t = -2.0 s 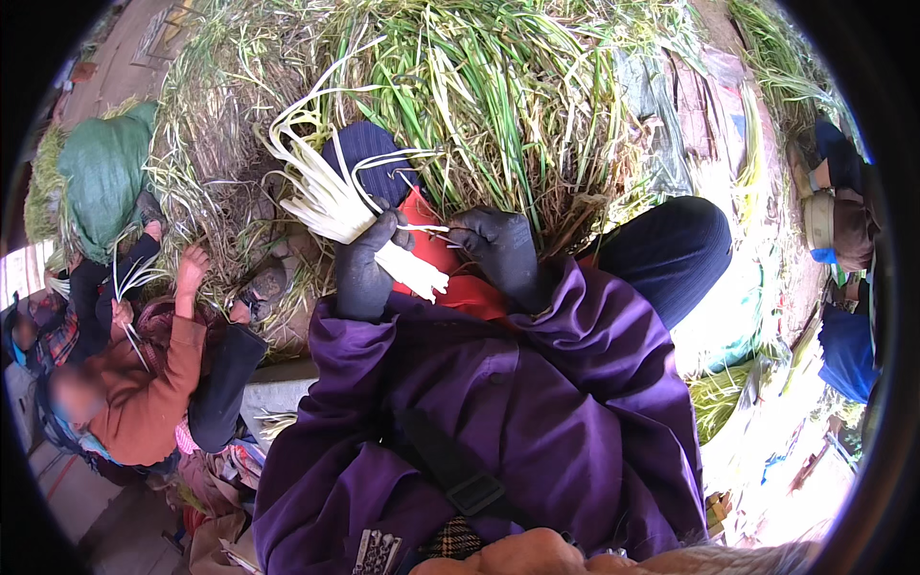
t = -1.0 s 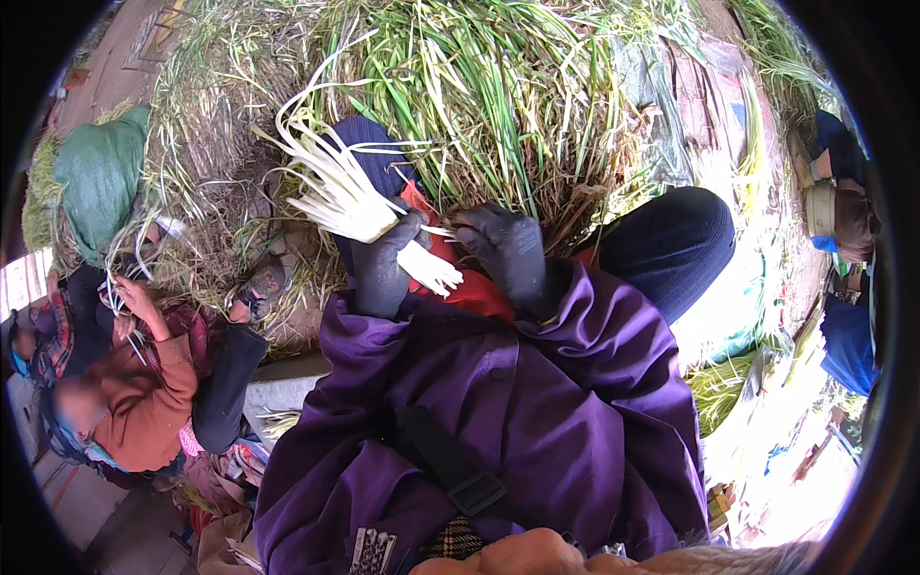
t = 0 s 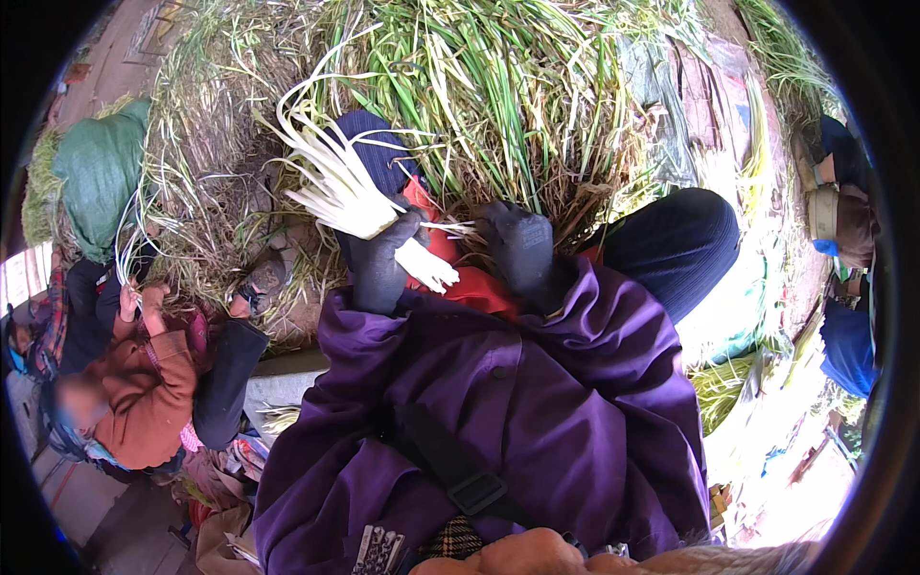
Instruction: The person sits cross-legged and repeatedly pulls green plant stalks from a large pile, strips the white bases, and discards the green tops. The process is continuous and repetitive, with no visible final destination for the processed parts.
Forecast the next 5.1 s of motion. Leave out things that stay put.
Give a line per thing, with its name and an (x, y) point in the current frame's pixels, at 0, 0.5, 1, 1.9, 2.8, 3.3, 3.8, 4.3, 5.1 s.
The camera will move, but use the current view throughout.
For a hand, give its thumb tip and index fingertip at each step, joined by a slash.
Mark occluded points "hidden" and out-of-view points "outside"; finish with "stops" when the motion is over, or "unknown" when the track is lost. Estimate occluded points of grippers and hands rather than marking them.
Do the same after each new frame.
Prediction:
bundle of peeled white stalks: (367, 214) (316, 219) (309, 220) (330, 217) (366, 173) (377, 169) (387, 176) (350, 188) (350, 211)
single pale plant stalk: (417, 221) (382, 211) (373, 216) (377, 211) hidden hidden hidden hidden hidden
thin yellow-green stalk: hidden hidden hidden hidden (437, 87) (343, 216) (415, 258) (469, 296) (469, 296)
left hand: (411, 221)/(404, 205) (353, 210)/(342, 190) (347, 213)/(338, 192) (361, 219)/(355, 196) (412, 179)/(408, 171) (425, 184)/(416, 172) (433, 187)/(432, 177) (401, 189)/(397, 176) (401, 211)/(394, 200)
right hand: (480, 226)/(481, 215) (525, 230)/(528, 225) (496, 222)/(496, 211) (450, 243)/(445, 225) (461, 158)/(463, 168) (428, 238)/(431, 227) (485, 266)/(486, 250) (519, 274)/(517, 265) (487, 181)/(488, 184)

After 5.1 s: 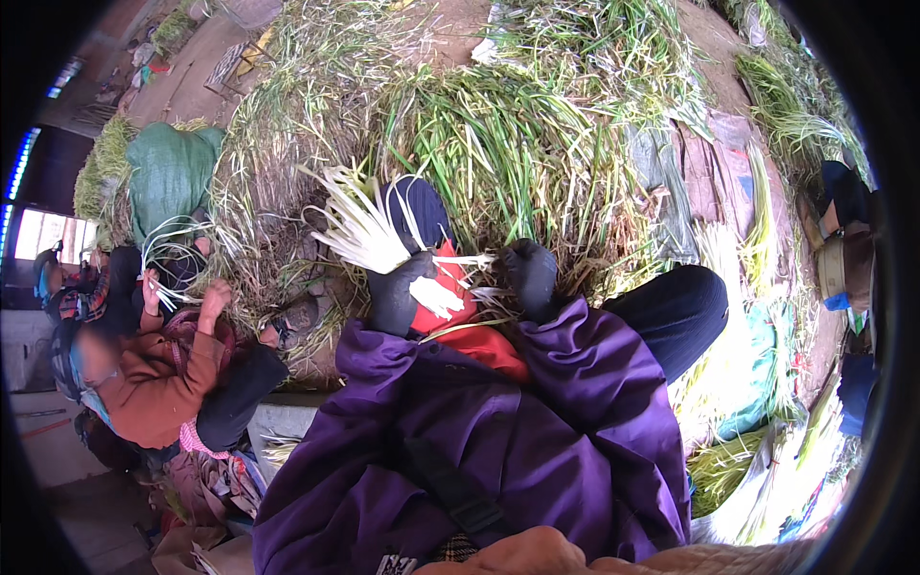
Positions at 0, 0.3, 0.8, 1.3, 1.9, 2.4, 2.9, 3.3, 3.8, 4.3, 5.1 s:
bundle of peeled white stalks: (384, 254) (380, 250) (363, 250) (390, 257) (388, 258) (301, 267) (378, 265) (412, 264) stops
single pale plant stalk: hidden hidden (462, 186) (408, 227) (417, 252) (360, 265) (419, 249) hidden hidden hidden hidden
left hand: (423, 260)/(419, 252) (416, 252)/(415, 248) (401, 250)/(391, 240) (432, 262)/(424, 250) (424, 257)/(427, 256) (328, 260)/(325, 251) (406, 272)/(410, 254) (447, 272)/(447, 259) (446, 274)/(445, 262) stops
right hand: (500, 252)/(501, 255) (516, 249)/(518, 248) (505, 247)/(503, 243) (459, 264)/(466, 260) (482, 275)/(481, 271) (527, 270)/(526, 264) (475, 306)/(478, 295) (510, 263)/(517, 252) (487, 306)/(487, 285) (480, 310)/(473, 283) (514, 217)/(511, 208)

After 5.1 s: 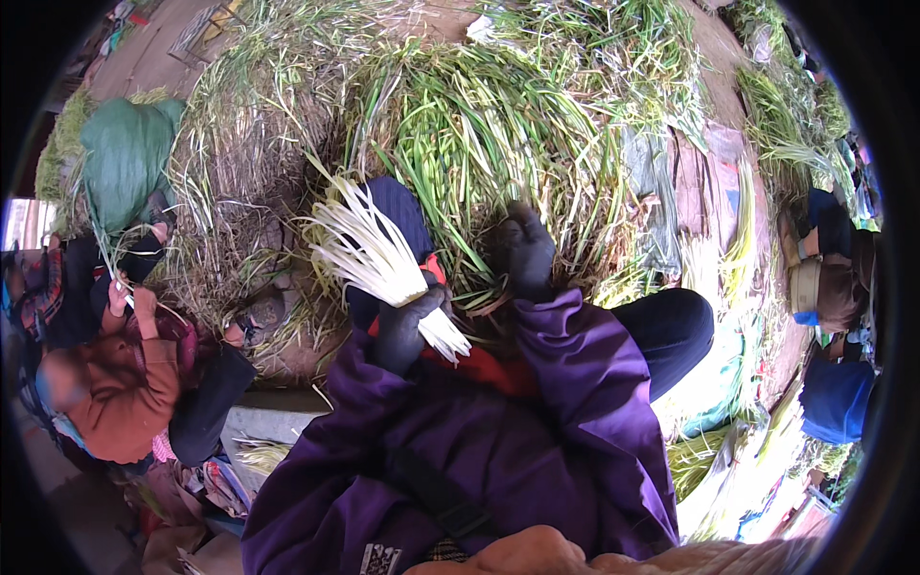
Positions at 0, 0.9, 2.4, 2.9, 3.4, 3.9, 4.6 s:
bundle of peeled white stalks: (398, 282) (401, 278) (385, 275) (389, 248) (385, 250) (313, 243) (321, 252)
long stalk with green leaves: hidden hidden (454, 180) (416, 223) (419, 215) (360, 241) (360, 248)
left hand: (436, 294)/(435, 283) (440, 295)/(439, 281) (424, 289)/(424, 274) (429, 258)/(420, 254) (424, 261)/(418, 256) (350, 238)/(345, 231) (358, 254)/(354, 238)
right hand: (508, 224)/(504, 212) (482, 224)/(515, 210) (502, 252)/(501, 251) (461, 288)/(467, 271) (456, 272)/(463, 261) (541, 308)/(535, 296) (458, 264)/(458, 249)

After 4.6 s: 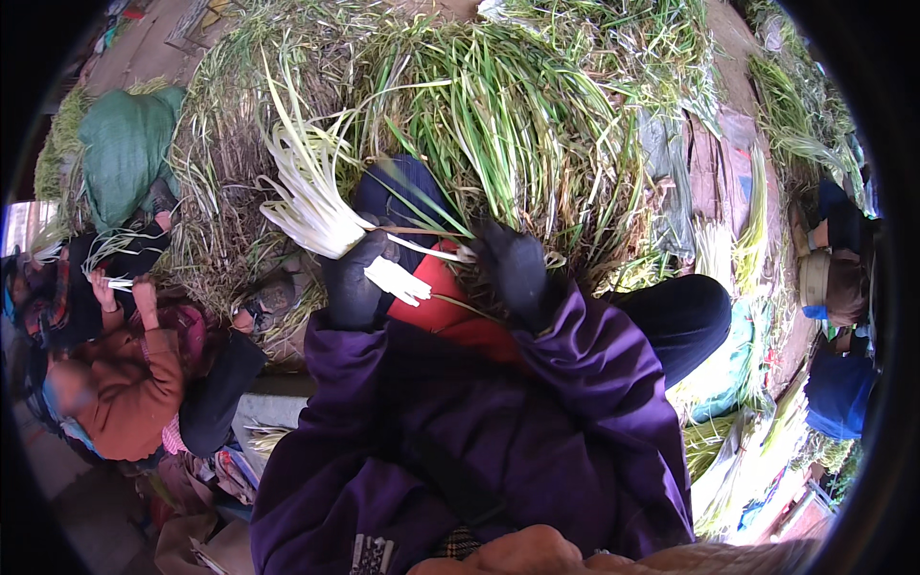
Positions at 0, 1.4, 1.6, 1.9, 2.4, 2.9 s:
bundle of peeled white stalks: (336, 234) (392, 268) (375, 264) (363, 251) (389, 256) (418, 215)
long stalk with green leaves: (377, 230) (412, 256) (420, 270) (408, 255) (414, 244) hidden
left hand: (376, 236)/(371, 219) (430, 283)/(426, 258) (414, 266)/(408, 250) (394, 250)/(390, 236) (423, 269)/(419, 241) (454, 227)/(452, 207)
right hand: (478, 245)/(478, 229) (449, 297)/(452, 285) (506, 312)/(508, 305) (550, 304)/(552, 285) (477, 311)/(477, 296) (492, 214)/(499, 214)

